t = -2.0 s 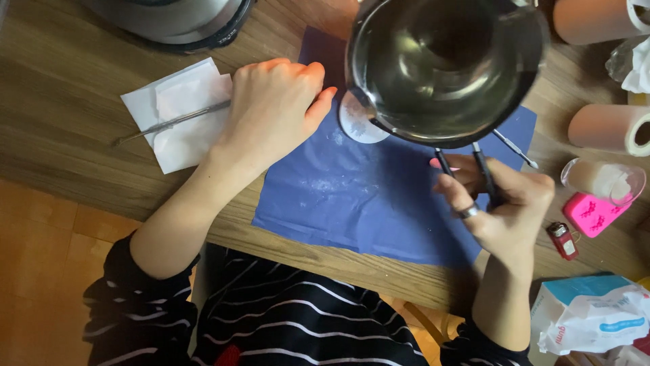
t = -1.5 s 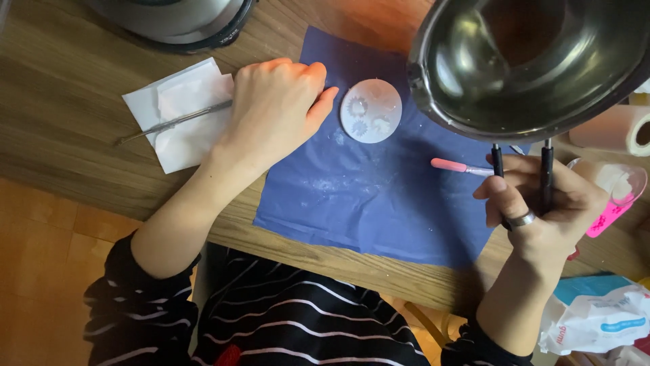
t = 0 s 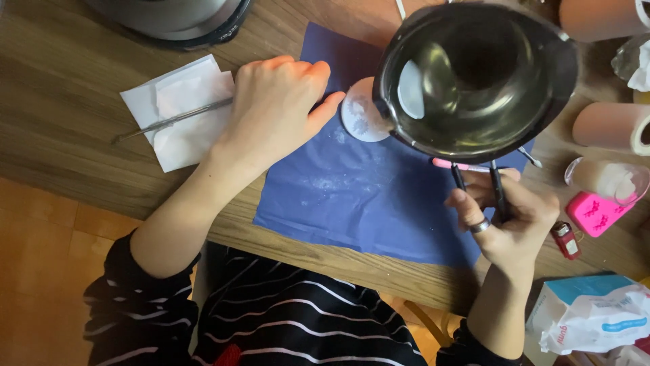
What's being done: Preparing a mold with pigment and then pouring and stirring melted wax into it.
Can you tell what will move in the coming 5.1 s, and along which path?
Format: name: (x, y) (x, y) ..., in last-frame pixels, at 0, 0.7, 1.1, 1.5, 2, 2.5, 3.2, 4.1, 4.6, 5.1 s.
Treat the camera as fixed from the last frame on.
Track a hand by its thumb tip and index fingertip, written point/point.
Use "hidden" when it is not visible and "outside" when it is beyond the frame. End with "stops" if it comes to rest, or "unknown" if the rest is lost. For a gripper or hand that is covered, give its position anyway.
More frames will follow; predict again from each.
steel melting pot with black handle: (475, 83) (444, 103) (434, 105) (430, 106) (430, 104) (427, 105) (441, 105) (518, 77) (575, 71) (600, 82)
left hand: (339, 94)/(301, 102) (336, 90)/(302, 101) (336, 90)/(302, 99) (337, 90)/(304, 98) (336, 90)/(301, 98) (337, 90)/(302, 98) (335, 89)/(300, 100) (336, 90)/(299, 101) (337, 90)/(303, 103) (374, 106)/(340, 133)
right hand: (456, 185)/(463, 180) (444, 197)/(448, 189) (438, 197)/(445, 196) (436, 198)/(447, 205) (435, 197)/(442, 194) (434, 198)/(451, 222) (441, 198)/(450, 186) (483, 199)/(483, 185) (534, 197)/(524, 178) (557, 222)/(545, 195)

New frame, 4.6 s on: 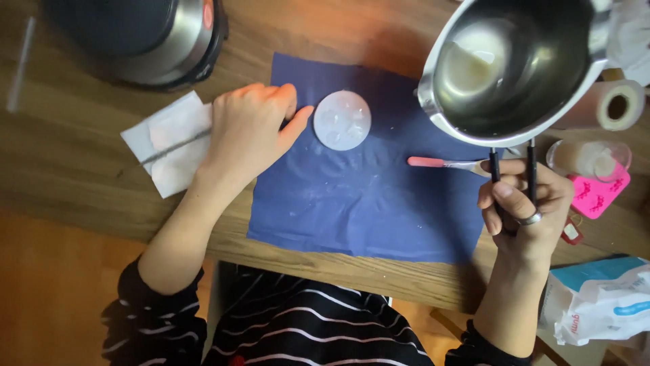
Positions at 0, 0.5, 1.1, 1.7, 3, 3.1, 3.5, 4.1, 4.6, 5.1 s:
steel melting pot with black handle: (513, 63) (532, 70) (450, 78) (434, 95) (535, 100) (530, 92) (548, 80) (615, 81) (641, 66) outside
pink silicone flower mold: (598, 190) (598, 190) (618, 196) (567, 168) (393, 263) (395, 249) (390, 243) (400, 243) (400, 243) (391, 242)
pink-handled brush: (454, 164) (454, 164) (454, 164) (454, 164) (454, 164) (454, 164) (454, 164) (467, 143) (485, 120) (505, 93)
left hand: (306, 109)/(275, 123) (334, 118)/(305, 145) (641, 248)/(640, 255) (582, 181)/(571, 188) (377, 287)/(373, 290) (381, 282)/(383, 277) (391, 245)/(383, 230) (466, 132)/(443, 120) (473, 121)/(473, 95) (367, 258)/(421, 222)
right hand: (498, 183)/(489, 167) (521, 204)/(510, 180) (436, 198)/(433, 177) (406, 198)/(408, 177) (503, 220)/(484, 195) (499, 214)/(485, 185) (512, 206)/(496, 176) (550, 210)/(536, 177) (568, 206)/(554, 173) (590, 211)/(579, 176)

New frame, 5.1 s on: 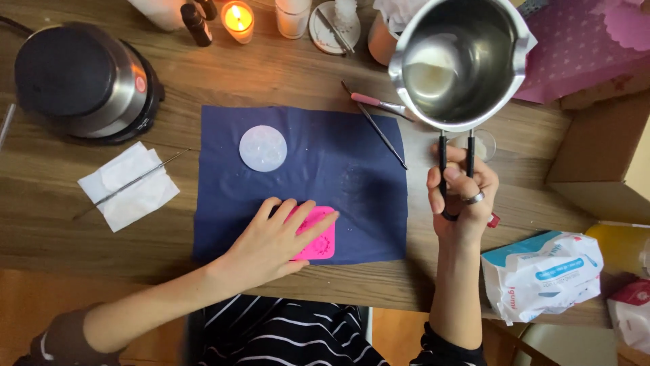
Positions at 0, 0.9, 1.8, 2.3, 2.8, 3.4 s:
steel melting pot with black handle: (459, 61) (449, 77) (380, 98) (377, 96) stops
pink silicone flower mold: (310, 233) (331, 142) (309, 132) stops
left hand: (305, 261)/(335, 213) (324, 179)/(344, 116) (224, 132)/(226, 149) (227, 137)/(230, 153) (233, 139)/(233, 153) (236, 138)/(233, 154)
right hand: (446, 172)/(436, 150) (442, 182)/(433, 161) (394, 178)/(384, 167) (386, 178)/(379, 166) (379, 175)/(374, 169) (382, 173)/(378, 168)

